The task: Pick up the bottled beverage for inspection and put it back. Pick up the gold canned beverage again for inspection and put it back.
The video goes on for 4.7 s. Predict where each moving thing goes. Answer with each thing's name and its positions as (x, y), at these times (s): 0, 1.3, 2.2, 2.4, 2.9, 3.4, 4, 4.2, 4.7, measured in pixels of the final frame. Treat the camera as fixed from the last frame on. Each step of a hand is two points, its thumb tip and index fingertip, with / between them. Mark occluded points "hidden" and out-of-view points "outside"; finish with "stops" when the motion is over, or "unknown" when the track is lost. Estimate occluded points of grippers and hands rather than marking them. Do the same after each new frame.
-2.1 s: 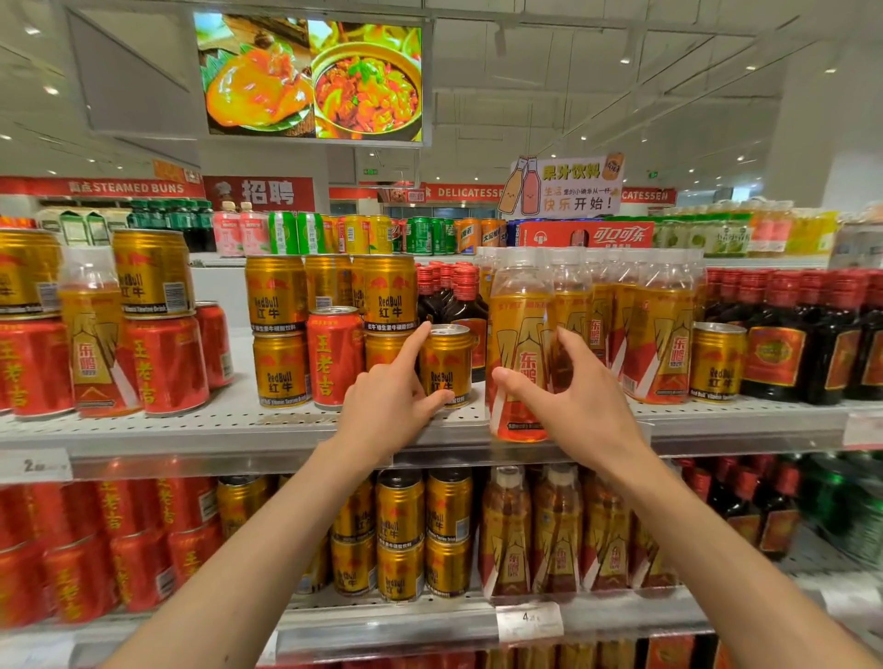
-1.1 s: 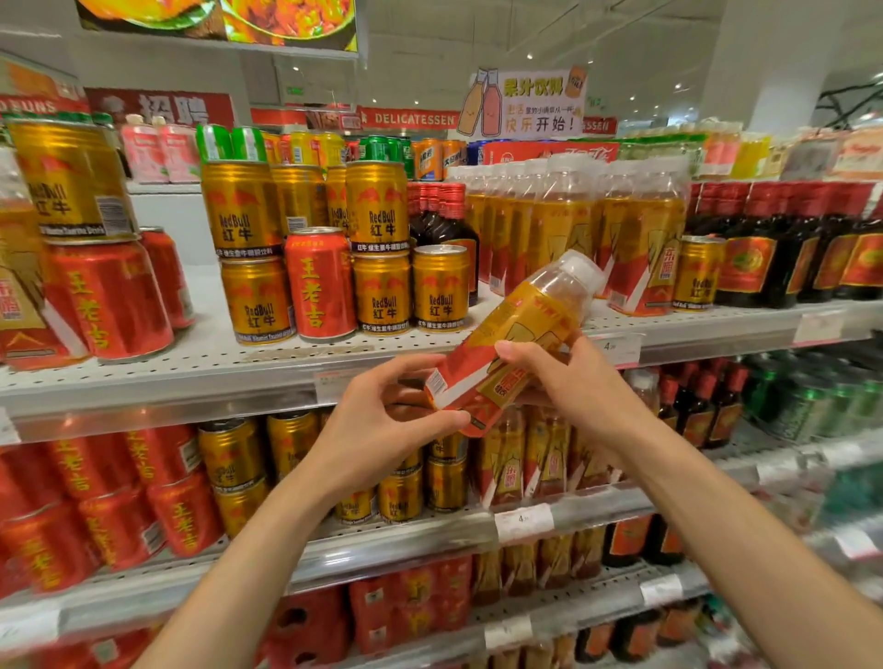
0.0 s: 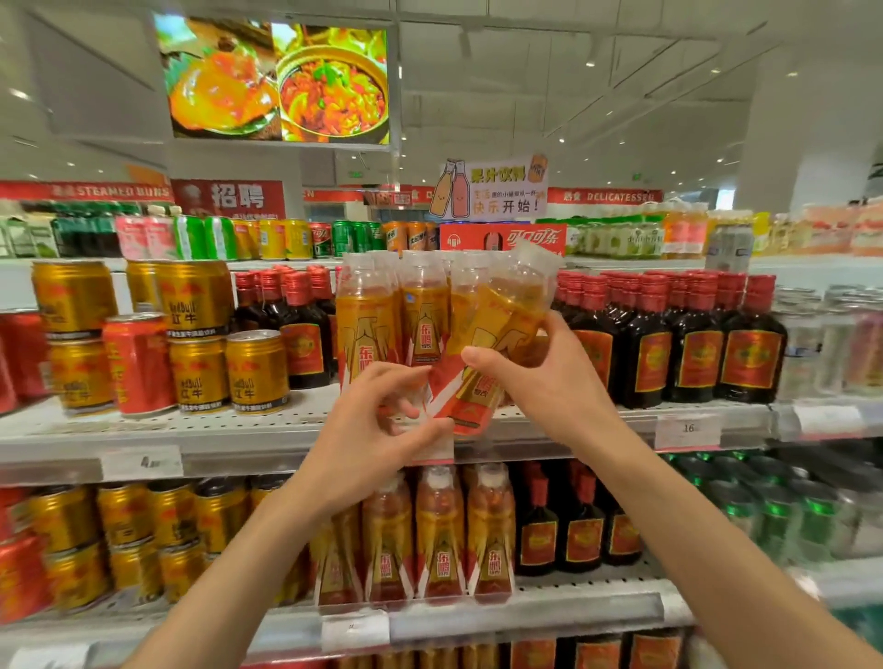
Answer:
amber energy drink bottle: (493, 345) (425, 339) (424, 331) stops
gold Red Bull can: (533, 365) (533, 365) (533, 365) (534, 365) (543, 364) (546, 398) (391, 424) (283, 420) (191, 378)
left hand: (448, 418)/(436, 365) (380, 382)/(338, 323) (449, 388)/(444, 359) (450, 384)/(450, 357) (456, 389)/(450, 360) (533, 436)/(512, 377) (354, 465)/(350, 401) (236, 466)/(243, 405) (154, 426)/(165, 365)
right hand: (468, 349)/(505, 317) (407, 384)/(455, 320) (544, 362)/(551, 344) (532, 356)/(540, 330) (532, 356)/(566, 350) (577, 377)/(587, 400) (410, 397)/(420, 422) (291, 394)/(323, 419) (176, 354)/(228, 350)

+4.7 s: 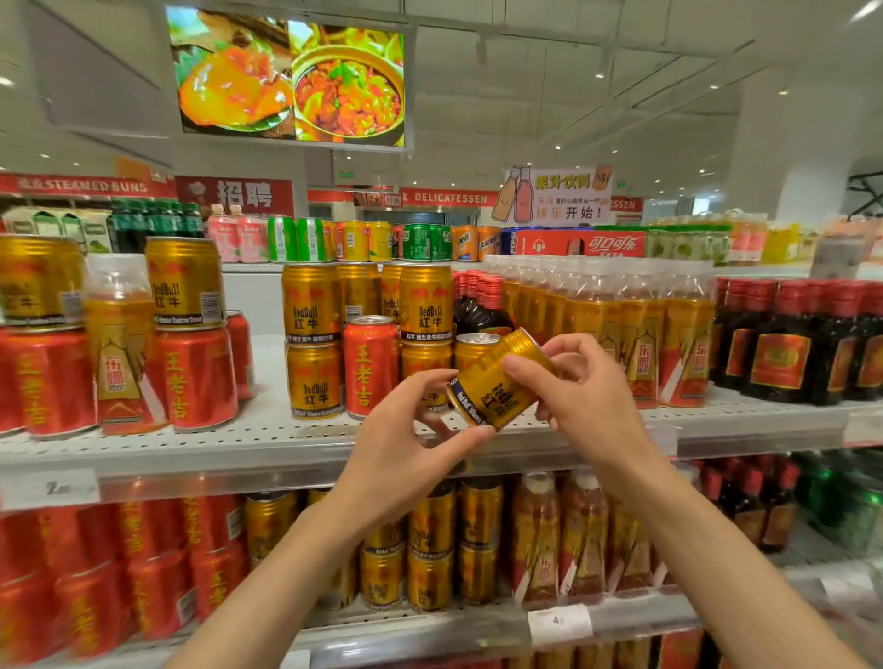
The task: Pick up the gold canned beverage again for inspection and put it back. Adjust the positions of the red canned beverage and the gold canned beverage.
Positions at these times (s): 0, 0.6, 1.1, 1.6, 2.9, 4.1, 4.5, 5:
gold Red Bull can: (501, 379) (488, 304) stops
left hand: (490, 426)/(461, 367) (476, 395)/(465, 346) (468, 391)/(463, 349) (460, 391)/(466, 349) (362, 470)/(371, 442) (174, 386)/(181, 368) (157, 351)/(159, 326) (159, 360)/(161, 331)
right hand: (512, 356)/(537, 352) (472, 278)/(492, 263) (468, 312)/(504, 257) (476, 342)/(510, 299) (481, 453)/(480, 440) (313, 383)/(314, 382) (330, 322)/(351, 308) (341, 336)/(361, 318)

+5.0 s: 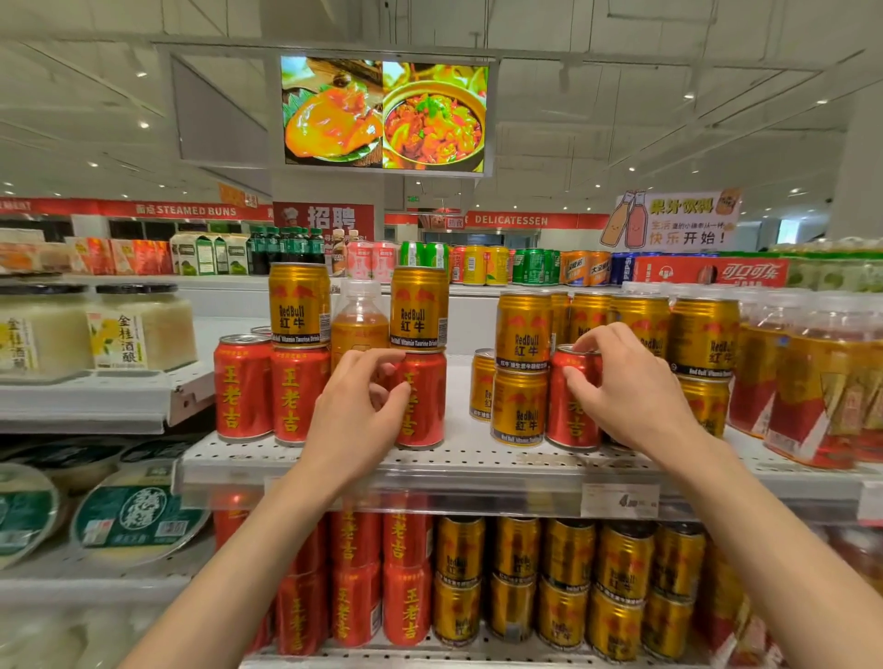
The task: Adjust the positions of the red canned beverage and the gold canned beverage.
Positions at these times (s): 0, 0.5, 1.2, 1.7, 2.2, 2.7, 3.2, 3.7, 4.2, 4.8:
amber energy drink bottle: (360, 338) (360, 338) (359, 365) (349, 365) (331, 372) (402, 409) (564, 443) outside outside outside
left hand: (406, 380)/(408, 353) (373, 341)/(365, 300) (374, 304)/(359, 270) (368, 326)/(339, 285) (323, 308)/(299, 282) (373, 337)/(363, 331) (536, 380)/(516, 373) outside/(859, 402) outside outside
right hand: (563, 365)/(577, 347) (497, 336)/(502, 331) (440, 344)/(445, 340) (437, 356)/(442, 347) (420, 381)/(428, 362) (414, 470)/(424, 399) (605, 502)/(596, 432) outside outside outside

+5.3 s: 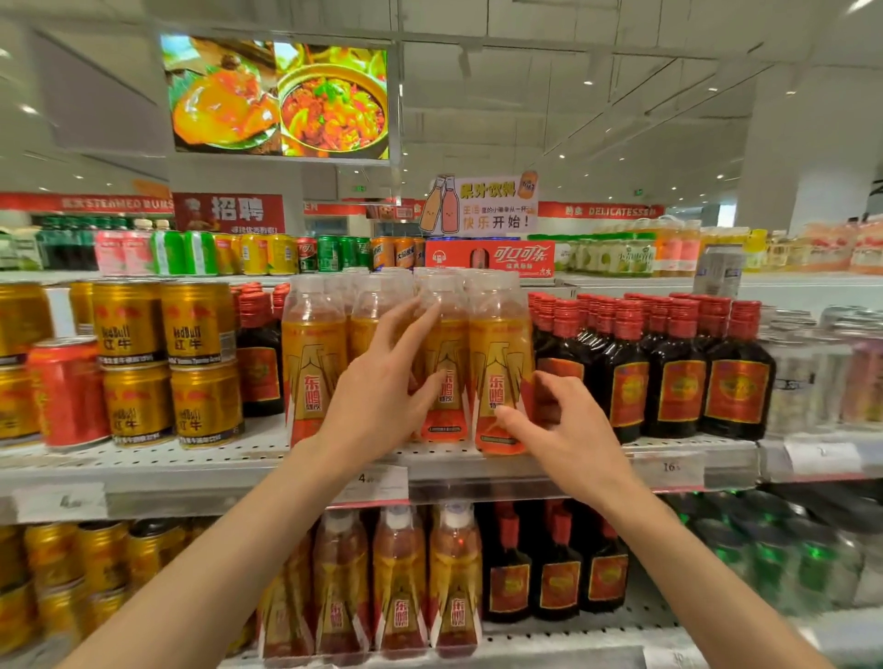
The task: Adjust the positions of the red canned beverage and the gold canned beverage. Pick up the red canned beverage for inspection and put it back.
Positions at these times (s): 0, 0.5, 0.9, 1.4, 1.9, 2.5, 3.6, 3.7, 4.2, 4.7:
red Wanglaoji can: (69, 393) (69, 393) (69, 393) (69, 393) (69, 393) (69, 393) (65, 392) (55, 391) (31, 407) outside
left hand: (443, 372)/(434, 299) (441, 383)/(434, 310) (446, 386)/(434, 313) (431, 433)/(426, 409) (302, 565)/(306, 547) outside/(12, 583) outside outside outside outside
right hand: (499, 405)/(526, 366) (501, 404)/(535, 346) (501, 406)/(525, 349) (514, 451)/(515, 431) (433, 589)/(429, 573) (87, 628)/(107, 631) outside/(38, 333) outside/(28, 347) outside/(23, 386) outside

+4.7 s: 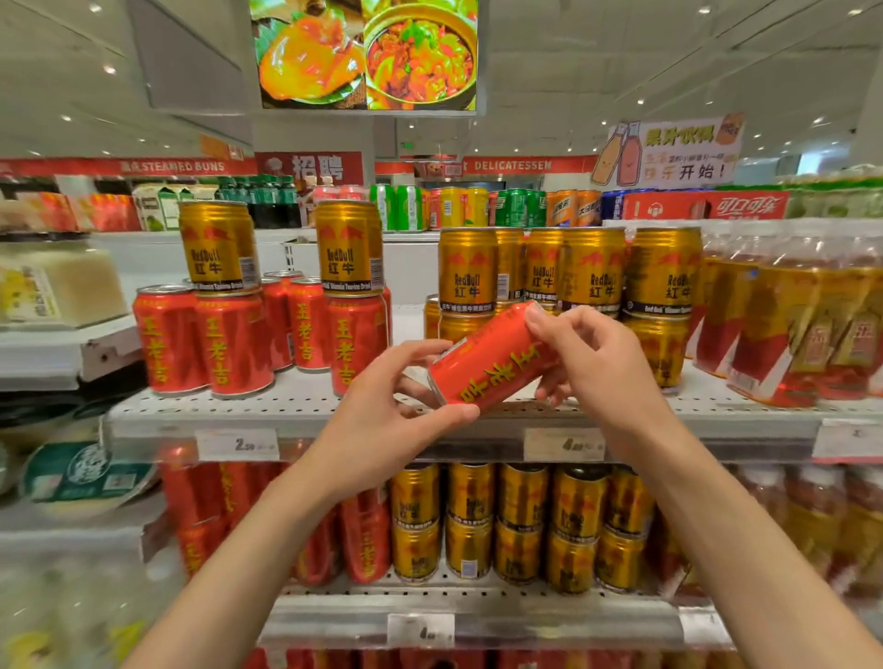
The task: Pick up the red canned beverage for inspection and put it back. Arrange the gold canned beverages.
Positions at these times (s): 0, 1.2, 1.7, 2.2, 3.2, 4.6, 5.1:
red Wanglaoji can: (494, 359) (280, 345) (288, 345) stops
gold Red Bull can: (219, 247) (219, 247) (219, 247) (219, 247) (219, 247) (175, 217) (304, 286)
left hand: (472, 407)/(455, 338) (188, 356)/(173, 299) (206, 342)/(195, 283) (212, 345)/(190, 296) (189, 324)/(191, 291) (145, 215)/(131, 153) (270, 292)/(274, 223)
right hand: (532, 305)/(543, 340) (221, 321)/(266, 296) (246, 329)/(270, 288) (321, 331)/(362, 299) (337, 351)/(370, 317) (160, 215)/(192, 144) (314, 288)/(338, 210)

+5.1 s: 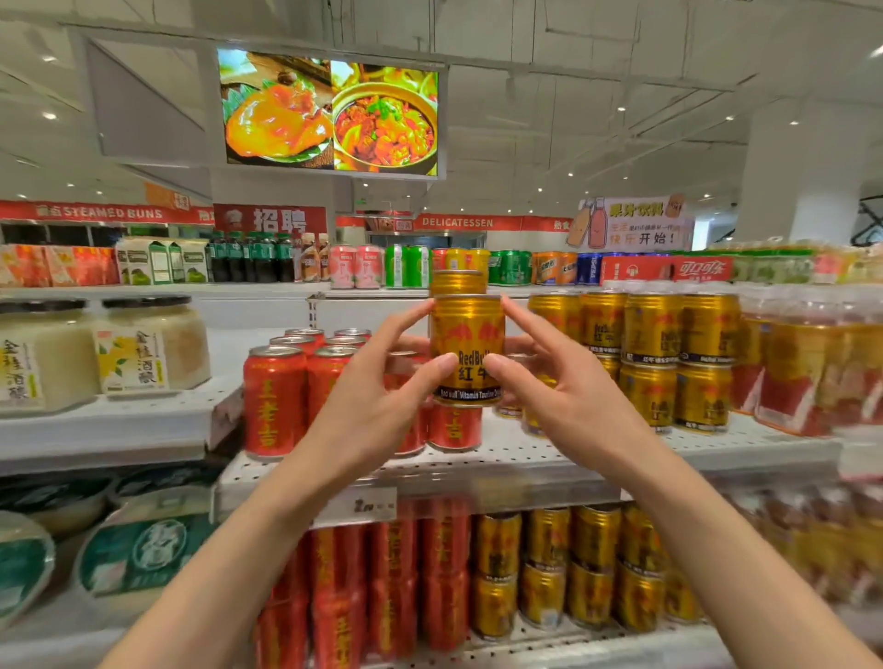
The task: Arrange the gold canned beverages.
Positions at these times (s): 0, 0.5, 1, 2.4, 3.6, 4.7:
gold Red Bull can: (468, 349) (679, 413) (619, 407) (602, 394) stops
left hand: (452, 356)/(441, 294) (683, 421)/(658, 365) (625, 412)/(605, 361) (582, 405)/(539, 353) (578, 528)/(582, 514) (406, 540)/(412, 520)
right hand: (492, 352)/(501, 284) (726, 419)/(707, 357) (653, 411)/(645, 354) (601, 410)/(628, 343) (670, 553)/(662, 542) (498, 559)/(501, 547)

